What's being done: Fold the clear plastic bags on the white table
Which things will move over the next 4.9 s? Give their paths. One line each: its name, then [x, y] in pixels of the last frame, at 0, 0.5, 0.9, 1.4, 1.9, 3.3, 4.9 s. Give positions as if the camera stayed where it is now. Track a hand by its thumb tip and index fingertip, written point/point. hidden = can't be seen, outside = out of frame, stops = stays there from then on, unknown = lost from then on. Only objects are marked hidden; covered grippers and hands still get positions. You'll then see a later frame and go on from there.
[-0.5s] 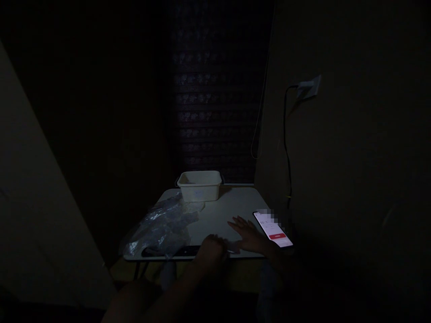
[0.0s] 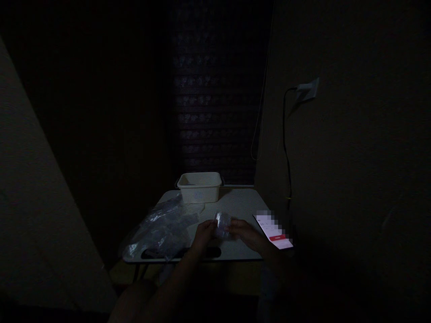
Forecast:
small folded clear plastic bag: [223, 225] [223, 225] [226, 192] [210, 189] [209, 198] hidden hidden
clear plastic bag: hidden hidden hidden hidden hidden [188, 220] [232, 229]
left hand: [217, 221]/[219, 226] [220, 227]/[220, 234] [198, 196]/[198, 186] [195, 202]/[196, 202] [194, 209]/[195, 208] [178, 215]/[178, 217] [227, 225]/[224, 209]
right hand: [228, 228]/[223, 227] [227, 219]/[226, 224] [229, 190]/[229, 192] [213, 182]/[211, 183] [210, 194]/[208, 194] unknown

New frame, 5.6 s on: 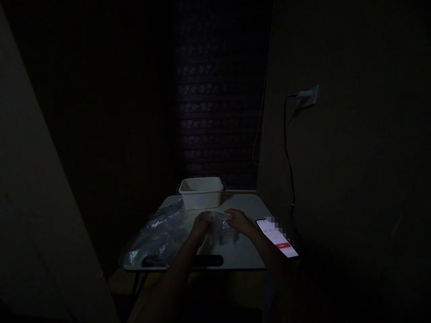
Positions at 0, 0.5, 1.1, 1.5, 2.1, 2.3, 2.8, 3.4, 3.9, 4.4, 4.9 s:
clear plastic bag: [221, 230] [220, 235] [223, 235] [222, 238] [225, 239] [228, 242] [230, 240] [231, 237] [230, 238] [226, 238] [223, 237]
left hand: [215, 219]/[216, 216] [215, 220]/[208, 216] [206, 227]/[206, 222] unknown
right hand: [229, 223]/[223, 214] [230, 214]/[233, 221] [237, 214]/[239, 219] [237, 231]/[240, 232] [236, 231]/[233, 233] [248, 227]/[246, 229] [243, 233]/[238, 234] [243, 250]/[236, 244] [256, 238]/[247, 233] [242, 235]/[233, 231] [236, 225]/[232, 223]

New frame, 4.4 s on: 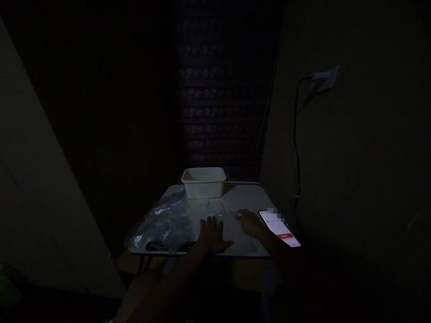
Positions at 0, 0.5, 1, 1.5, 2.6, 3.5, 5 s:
left hand: [233, 242]/[222, 222] [229, 234]/[221, 223] [206, 224]/[200, 217] [227, 243]/[222, 228] [248, 256]/[249, 254] [257, 273]/[255, 262] [235, 236]/[229, 226]
right hand: [243, 224]/[235, 220] [238, 214]/[234, 212] [239, 221]/[232, 218] [237, 215]/[231, 211] [251, 218]/[249, 216] [242, 211]/[240, 208] [249, 243]/[253, 239]

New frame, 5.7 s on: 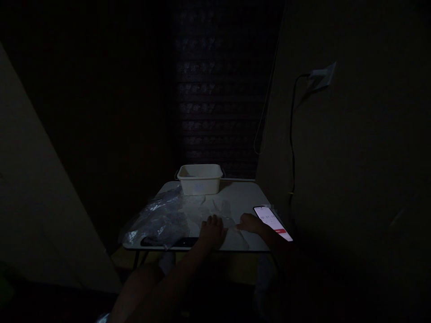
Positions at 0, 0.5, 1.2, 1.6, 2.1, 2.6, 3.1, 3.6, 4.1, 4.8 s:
right hand: [235, 227]/[241, 226] [232, 226]/[238, 225] [230, 235]/[238, 233] [235, 243]/[239, 239] [231, 220]/[236, 221] [225, 220]/[231, 219] [227, 221]/[232, 219] [230, 233]/[237, 231] [239, 250]/[244, 243] [242, 235]/[240, 233]

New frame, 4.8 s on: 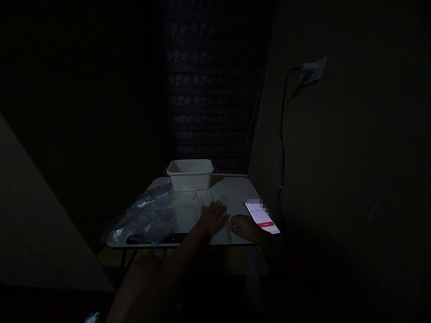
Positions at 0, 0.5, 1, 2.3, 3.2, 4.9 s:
clear plastic bag: [207, 215] [207, 216] [208, 217] [211, 219] [214, 220] [214, 222]
left hand: [226, 216]/[226, 208] [193, 208]/[192, 213] [186, 196]/[195, 201] [190, 254]/[203, 226] [203, 227]/[206, 221] [203, 221]/[201, 223]
right hand: [232, 229]/[231, 227] [223, 230]/[222, 216] unknown

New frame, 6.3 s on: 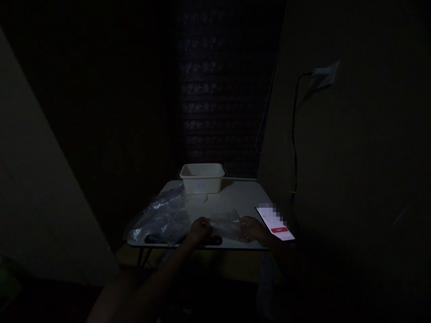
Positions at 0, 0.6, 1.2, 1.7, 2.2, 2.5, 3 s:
left hand: [213, 226]/[211, 223] [212, 228]/[211, 224] [214, 231]/[214, 227] [217, 228]/[217, 225] [215, 231]/[217, 230] [220, 228]/[219, 226] [238, 243]/[238, 228]
right hand: [241, 229]/[239, 222] [244, 228]/[242, 215] [244, 223]/[241, 218] [248, 223]/[244, 218] [247, 224]/[246, 217] [247, 222]/[245, 218] [242, 215]/[242, 209]

